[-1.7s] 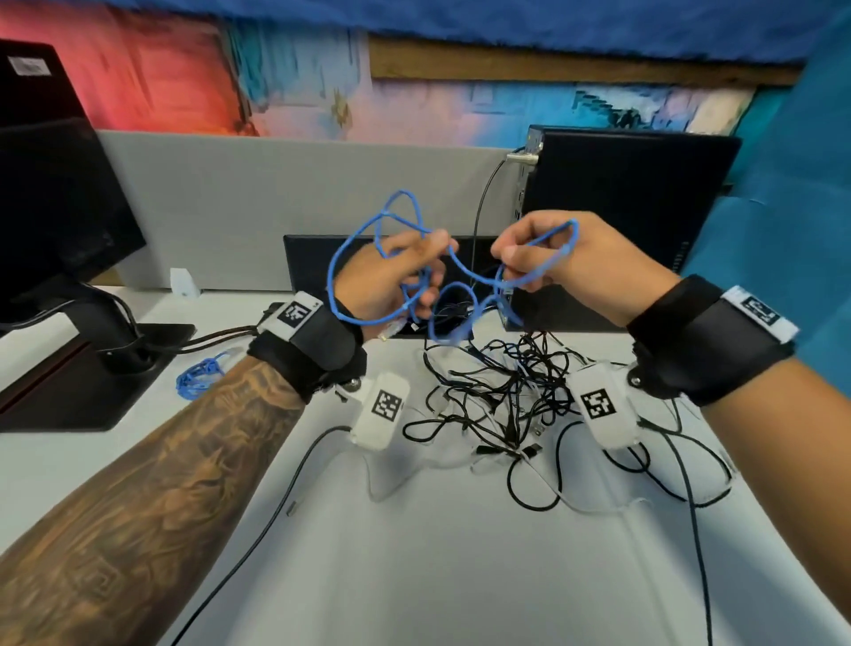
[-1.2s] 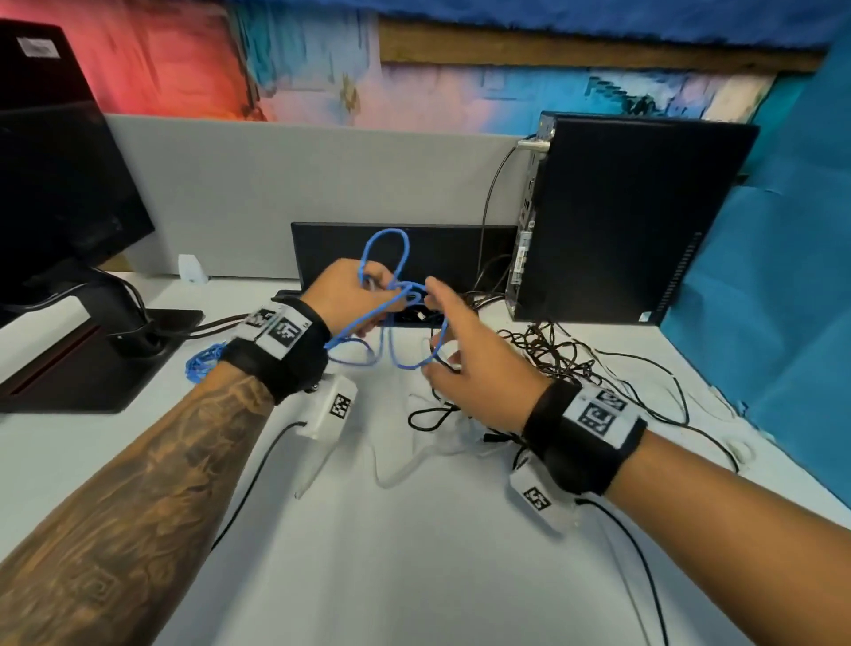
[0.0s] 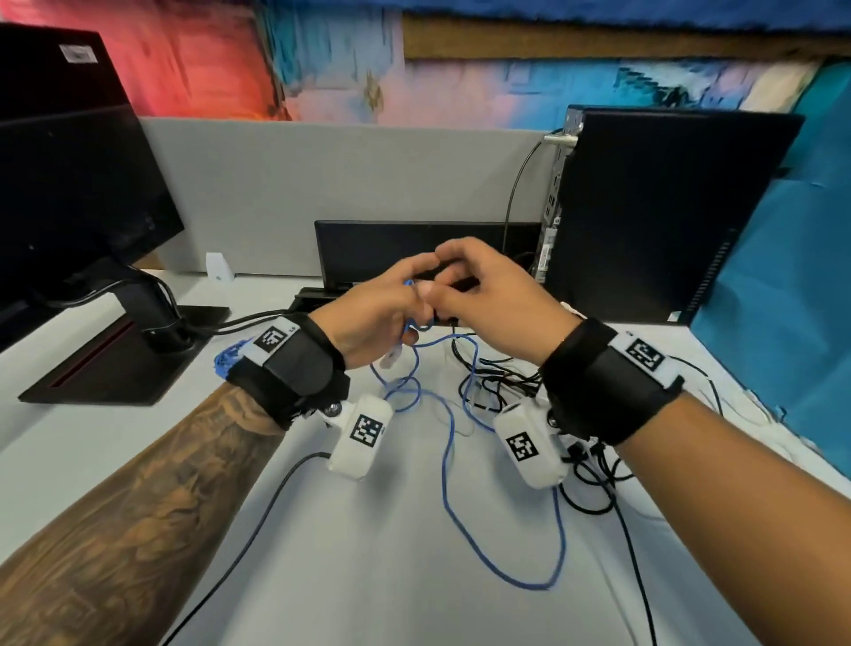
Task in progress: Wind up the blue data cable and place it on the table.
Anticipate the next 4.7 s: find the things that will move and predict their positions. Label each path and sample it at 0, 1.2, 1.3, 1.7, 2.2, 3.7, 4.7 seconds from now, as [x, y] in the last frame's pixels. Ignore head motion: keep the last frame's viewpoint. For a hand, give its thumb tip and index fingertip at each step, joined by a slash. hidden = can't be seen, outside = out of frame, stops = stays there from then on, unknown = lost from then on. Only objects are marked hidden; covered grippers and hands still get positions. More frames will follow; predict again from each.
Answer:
blue data cable: [432, 366] [405, 357] [399, 346] [410, 342] [422, 334] [404, 282] [415, 265]
left hand: [428, 317]/[446, 265] [370, 263]/[393, 259] [367, 270]/[388, 265] [392, 280]/[407, 275] [400, 277]/[420, 271] [393, 237]/[408, 231] [408, 252]/[424, 262]
right hand: [418, 283]/[429, 253] [407, 339]/[393, 352] [403, 353]/[391, 365] [428, 338]/[412, 344] [439, 288]/[434, 311] [414, 283]/[410, 300] [442, 257]/[431, 273]

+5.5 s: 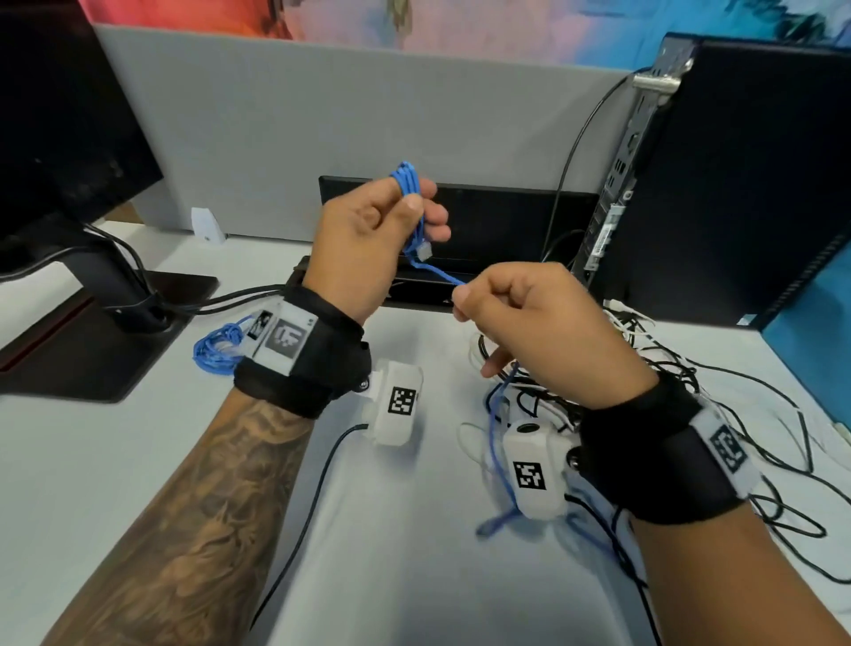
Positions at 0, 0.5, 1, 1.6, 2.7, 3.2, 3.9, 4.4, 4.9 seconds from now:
blue data cable: [415, 226] [487, 247] [420, 226] [494, 277] [395, 206] [325, 180] [488, 305] [379, 214] [488, 272]
left hand: [411, 207]/[432, 206] [471, 233]/[507, 260] [410, 198]/[434, 198] [482, 264]/[463, 309] [367, 172]/[377, 172] [298, 156]/[290, 149] [501, 264]/[497, 320] [358, 179]/[375, 176] [493, 280]/[485, 311]
right hand: [464, 283]/[459, 316] [523, 225]/[499, 238] [455, 303]/[465, 334] [492, 289]/[499, 280] [450, 308]/[450, 329] [493, 263]/[485, 296] [545, 236]/[538, 266] [452, 335]/[434, 318] [546, 240]/[530, 229]

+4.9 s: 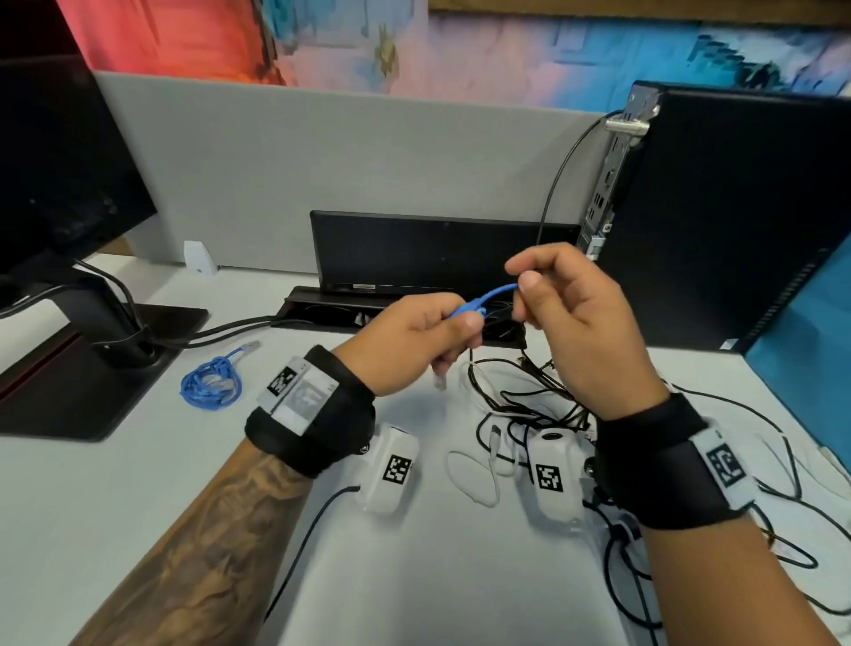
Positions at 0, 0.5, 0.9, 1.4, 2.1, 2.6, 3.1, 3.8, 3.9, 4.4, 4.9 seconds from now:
blue data cable: [472, 306] [456, 301] [466, 316] [476, 356] [480, 327] [485, 294] [483, 331] [484, 321] [485, 322] [491, 346] [508, 333]
left hand: [478, 315]/[471, 344] [427, 271]/[454, 302] [446, 283]/[461, 320] [474, 320]/[484, 349] [466, 302]/[481, 324] [450, 270]/[482, 270] [470, 296]/[477, 306] [468, 300]/[459, 305] [471, 298]/[463, 306] [492, 333]/[498, 321] [495, 312]/[510, 306]
right hand: [527, 276]/[511, 265] [456, 335]/[454, 332] [502, 294]/[485, 289] [492, 310]/[472, 311] [501, 294]/[495, 292] [493, 291]/[490, 288] [530, 293]/[508, 283] [485, 293]/[487, 290] [489, 298]/[490, 294] [490, 314]/[484, 295] [539, 260]/[524, 263]

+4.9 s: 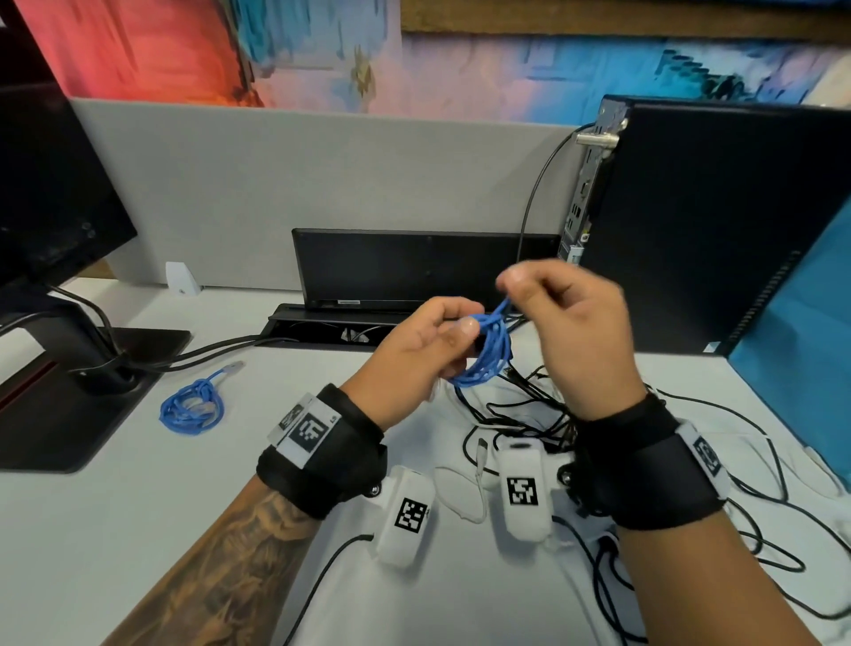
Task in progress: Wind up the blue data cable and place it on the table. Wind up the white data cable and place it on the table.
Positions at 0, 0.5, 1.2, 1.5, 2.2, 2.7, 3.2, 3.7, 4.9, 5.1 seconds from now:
blue data cable: [485, 346] [467, 315] [449, 329] [443, 322] [444, 319] [450, 308] [461, 323] [464, 338] [288, 404] [267, 412]
white data cable: [463, 490] [463, 490] [463, 490] [463, 490] [463, 490] [463, 490] [463, 490] [463, 490] [474, 508] [485, 491]
left hand: [472, 326]/[488, 319] [462, 299]/[488, 289] [442, 312]/[466, 278] [438, 296]/[451, 289] [436, 298]/[444, 296] [436, 293]/[446, 287] [446, 312]/[458, 290] [459, 320]/[479, 297] [386, 360]/[375, 364] [488, 420]/[497, 423]
right hand: [513, 273]/[498, 276] [535, 249]/[533, 245] [457, 323]/[445, 327] [442, 319]/[445, 318] [450, 315]/[465, 290] [452, 338]/[460, 305] [495, 286]/[493, 291] [502, 295]/[471, 308] [501, 485]/[485, 456] [492, 478]/[488, 477]

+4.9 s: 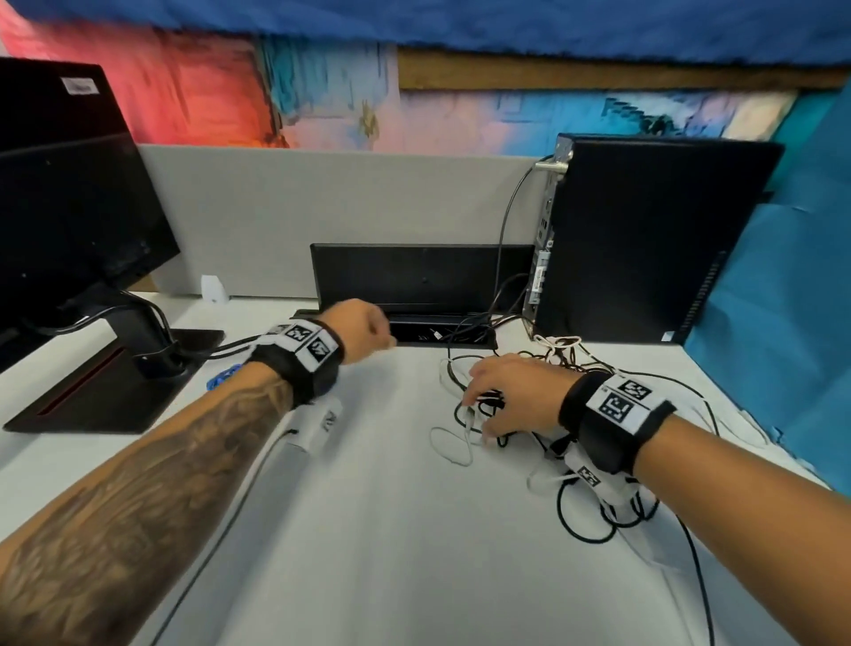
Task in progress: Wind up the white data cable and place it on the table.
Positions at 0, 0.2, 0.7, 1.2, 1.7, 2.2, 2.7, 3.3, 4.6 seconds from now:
blue data cable: [317, 365] [300, 372] stops
white data cable: [459, 433] [466, 418] [515, 280] [461, 299] [432, 319] [443, 352] [434, 355] [441, 343] [383, 329]
left hand: [391, 341]/[382, 345] [472, 381]/[479, 383] [463, 316]/[477, 319] [402, 308]/[420, 317] [419, 279]/[432, 275] [436, 328]/[453, 332] [419, 333]/[430, 320] [433, 358]/[450, 372] [360, 313]/[380, 299]
right hand: [484, 433]/[471, 414] [477, 431]/[474, 431] [539, 259]/[530, 269] [537, 281]/[528, 287] [453, 368]/[454, 382] [463, 372]/[462, 390] [447, 399]/[428, 400] [488, 294]/[473, 307] [414, 373]/[402, 388]

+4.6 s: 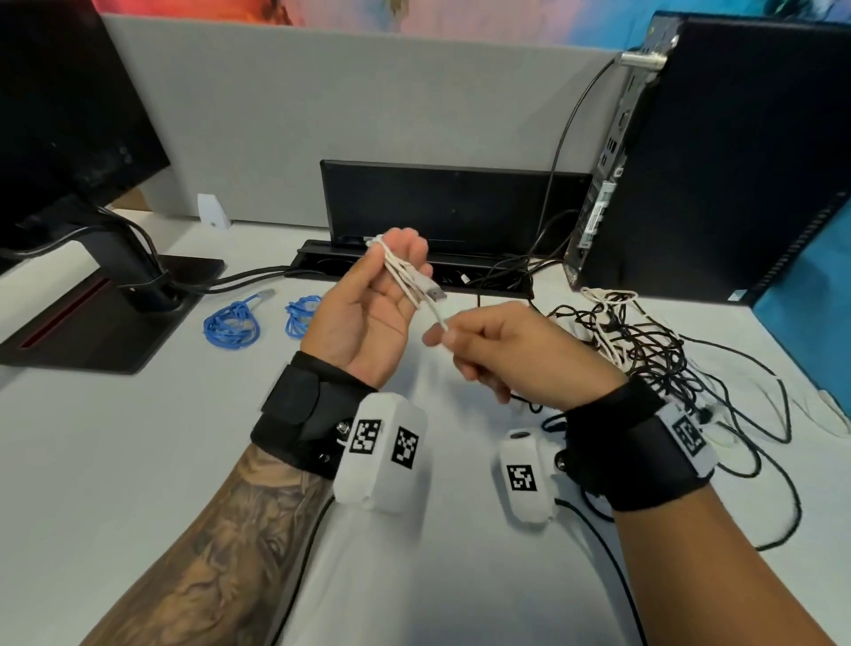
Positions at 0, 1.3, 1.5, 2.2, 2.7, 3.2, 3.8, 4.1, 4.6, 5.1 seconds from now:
white data cable: [412, 280] [421, 311] [454, 332] [450, 327] [462, 336] [466, 331] [471, 325] [475, 336] [469, 340] [476, 331]
left hand: [380, 252]/[406, 235] [421, 286]/[435, 291] [459, 303]/[455, 346] [443, 288]/[442, 331] [453, 297]/[455, 330] [461, 304]/[480, 335] [449, 296]/[469, 307] [453, 304]/[466, 322] [449, 306]/[469, 317] [454, 303]/[458, 319]
right hand: [445, 332]/[428, 349] [447, 367]/[422, 365] [475, 324]/[463, 333] [473, 319]/[459, 300] [456, 331]/[459, 340] [476, 339]/[487, 355] [477, 322]/[484, 340] [499, 315]/[485, 320] [496, 322]/[488, 309] [459, 328]/[457, 299]

